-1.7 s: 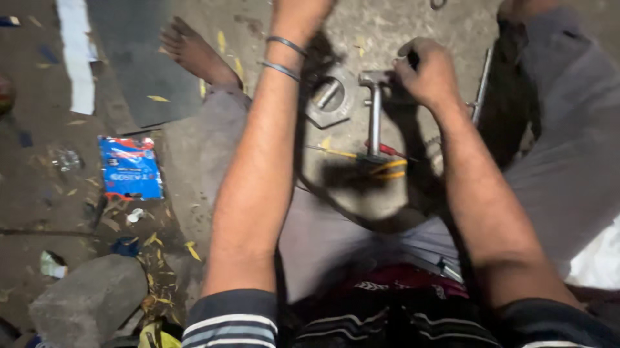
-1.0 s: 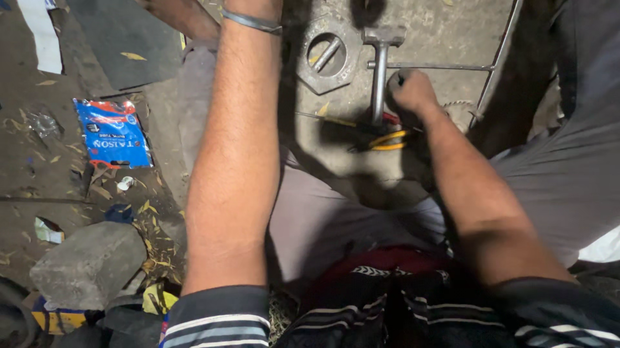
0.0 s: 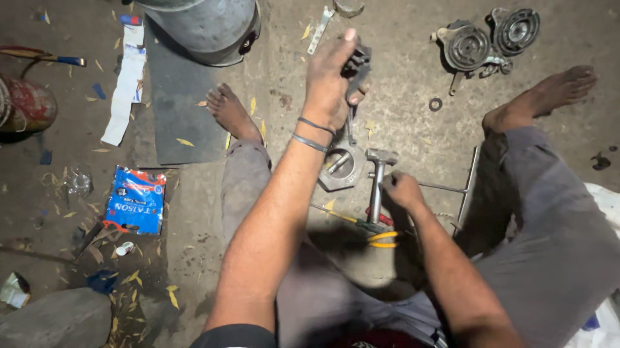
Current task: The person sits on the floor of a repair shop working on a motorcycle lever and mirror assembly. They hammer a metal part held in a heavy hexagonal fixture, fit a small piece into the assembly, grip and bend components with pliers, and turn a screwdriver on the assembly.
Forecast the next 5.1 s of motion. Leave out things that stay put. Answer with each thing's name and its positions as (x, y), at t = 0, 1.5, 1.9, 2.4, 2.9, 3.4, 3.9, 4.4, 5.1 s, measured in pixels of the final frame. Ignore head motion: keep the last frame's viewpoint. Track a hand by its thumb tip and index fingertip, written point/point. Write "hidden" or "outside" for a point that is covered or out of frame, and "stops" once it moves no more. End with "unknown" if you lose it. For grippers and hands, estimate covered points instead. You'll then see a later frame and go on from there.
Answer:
motorcycle lever and mirror assembly: (356, 68) (366, 40) (366, 48) (367, 67) (369, 82) (377, 92) (378, 85) (368, 116) (364, 101)
yellow-handled pliers: (378, 239) (353, 246) (405, 189) (404, 149) (410, 131) (403, 147) (403, 147) (397, 164) (402, 145)
left hand: (347, 33)/(357, 50) (349, 43)/(364, 25) (351, 35)/(367, 32) (369, 50)/(384, 60) (378, 67)/(391, 64) (392, 86)/(398, 85) (395, 82)/(400, 85) (370, 71)/(352, 71) (358, 79)/(345, 88)
right hand: (378, 180)/(385, 180) (334, 224)/(337, 217) (386, 186)/(394, 187) (397, 180)/(403, 184) (408, 174)/(395, 145) (399, 186)/(398, 174) (392, 181)/(392, 156) (399, 197)/(401, 189) (401, 174)/(405, 167)

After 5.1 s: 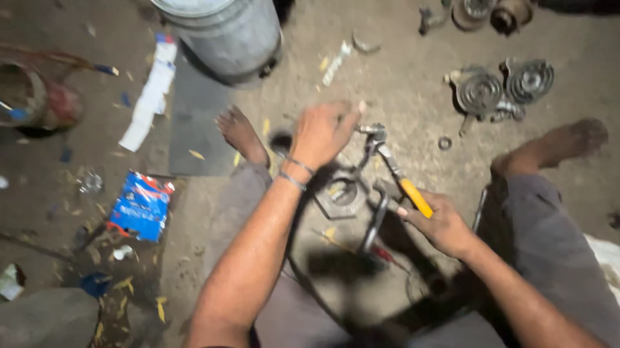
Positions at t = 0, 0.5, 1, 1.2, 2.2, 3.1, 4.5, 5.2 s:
motorcycle lever and mirror assembly: (370, 135) (361, 115) (377, 116) (376, 118) (375, 123) (370, 138) (368, 114) (378, 138)
yellow-handled pliers: (404, 182) (431, 143) (418, 146) (418, 147) (409, 149) (408, 157) (412, 142) (424, 153)
left hand: (365, 114)/(353, 121) (367, 132)/(361, 125) (381, 137)/(384, 115) (382, 139)/(383, 115) (368, 132)/(376, 110) (371, 150)/(382, 133) (369, 125)/(366, 100) (368, 141)/(381, 125)
right hand: (402, 211)/(407, 204) (424, 176)/(431, 150) (421, 181)/(426, 151) (423, 180)/(431, 152) (419, 178)/(428, 147) (427, 182)/(428, 149) (416, 174)/(421, 148) (450, 181)/(437, 151)

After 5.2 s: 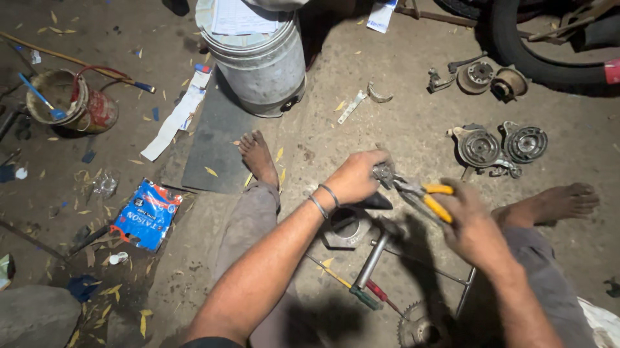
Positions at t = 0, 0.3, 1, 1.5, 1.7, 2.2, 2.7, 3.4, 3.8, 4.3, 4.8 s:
motorcycle lever and mirror assembly: (383, 175) (374, 159) (373, 180) (372, 169) (362, 167) (366, 168) (369, 174) (370, 175) (380, 173) (370, 183) (380, 179)
yellow-handled pliers: (424, 194) (438, 187) (411, 204) (434, 192) (464, 189) (402, 197) (408, 203) (402, 211) (411, 207) (402, 209) (407, 204)
left hand: (373, 177)/(387, 164) (364, 166)/(370, 147) (368, 182)/(379, 175) (364, 174)/(380, 159) (357, 173)/(372, 159) (360, 170)/(360, 152) (361, 179)/(372, 165) (362, 178)/(375, 162) (370, 179)/(381, 160) (364, 179)/(376, 169) (372, 177)/(382, 163)
right hand: (447, 224)/(436, 193) (443, 217)/(444, 190) (425, 234)/(418, 203) (451, 223)/(447, 193) (466, 222)/(465, 189) (405, 226)/(407, 198) (412, 229)/(412, 206) (398, 235)/(409, 224) (407, 231)/(418, 226) (400, 234)/(410, 221) (406, 232)/(416, 221)

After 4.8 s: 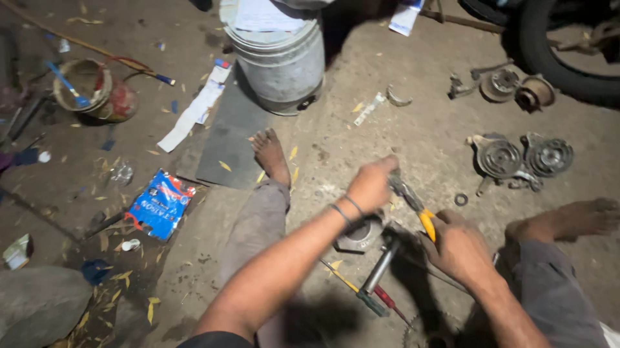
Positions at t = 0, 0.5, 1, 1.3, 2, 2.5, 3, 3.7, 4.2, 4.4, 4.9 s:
motorcycle lever and mirror assembly: (394, 184) (392, 172) (389, 180) (388, 181) (378, 180) (378, 173) (384, 186) (401, 177) (405, 170) (401, 166) (397, 158)
yellow-handled pliers: (420, 212) (428, 213) (416, 221) (411, 220) (407, 218) (419, 209) (423, 215) (437, 211) (434, 198) (434, 195) (425, 192)
left hand: (386, 182)/(398, 168) (398, 177)/(407, 156) (377, 184)/(396, 159) (377, 186)/(388, 165) (367, 180)/(382, 172) (368, 176)/(378, 161) (381, 184)/(391, 178) (393, 177)/(405, 163) (396, 172)/(397, 154) (393, 169)/(391, 150) (389, 164)/(387, 143)
right hand: (418, 240)/(429, 230) (422, 236)/(438, 230) (410, 248)/(427, 240) (403, 244)/(417, 234) (404, 243)/(415, 227) (416, 236)/(420, 214) (421, 242)/(429, 221) (432, 238)/(441, 217) (432, 221)/(438, 204) (433, 222)/(438, 200) (419, 214)/(427, 199)

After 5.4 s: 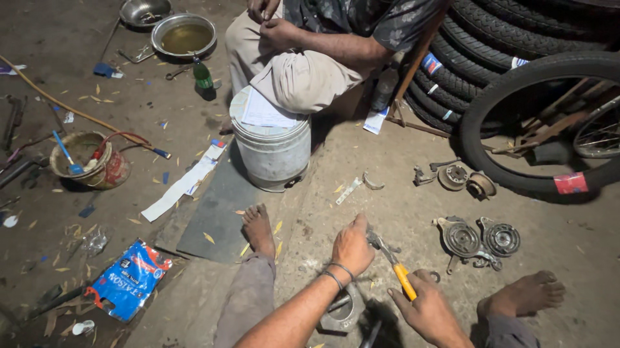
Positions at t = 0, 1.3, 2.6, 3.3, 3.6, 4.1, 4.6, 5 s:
motorcycle lever and mirror assembly: (372, 239) (369, 249) (374, 254) (382, 254) (379, 262) (376, 257) (374, 245) (373, 246)
yellow-handled pliers: (398, 269) (405, 279) (403, 282) (408, 288) (416, 288) (406, 288) (428, 277) (405, 279)
left hand: (363, 242)/(364, 225) (364, 249)/(371, 240) (364, 250)/(367, 237) (373, 251)/(375, 239) (373, 259)/(382, 251) (366, 255)/(370, 243) (367, 253)/(366, 221) (362, 250)/(364, 229)
right hand: (393, 293)/(401, 277) (402, 303)/(404, 286) (397, 304)/(405, 293) (413, 320)/(409, 297) (425, 318)/(420, 303) (414, 316)/(411, 293) (423, 299)/(429, 280) (400, 304)/(406, 282)

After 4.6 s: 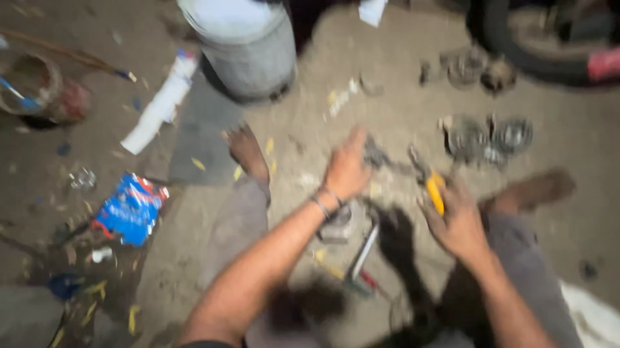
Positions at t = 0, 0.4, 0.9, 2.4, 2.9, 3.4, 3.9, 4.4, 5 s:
motorcycle lever and mirror assembly: (373, 155) (371, 155) (371, 152) (376, 166) (368, 167) (368, 173) (363, 162) (366, 157) (363, 169)
yellow-handled pliers: (429, 182) (405, 186) (400, 186) (397, 196) (401, 196) (404, 197) (422, 182) (430, 176) (402, 195)
left hand: (365, 163)/(363, 129) (360, 160)/(360, 137) (362, 153)/(365, 138) (364, 163)/(368, 150) (361, 168)/(368, 158) (369, 169)/(378, 162) (360, 160)/(368, 152) (356, 160)/(360, 143) (357, 168)/(368, 158)
right hand: (423, 203)/(430, 184) (400, 210)/(406, 189) (394, 206)/(400, 191) (390, 218)/(401, 211) (402, 215)/(406, 199) (406, 221)/(404, 199) (425, 211)/(427, 184) (425, 203)/(433, 178) (404, 217)/(406, 197)

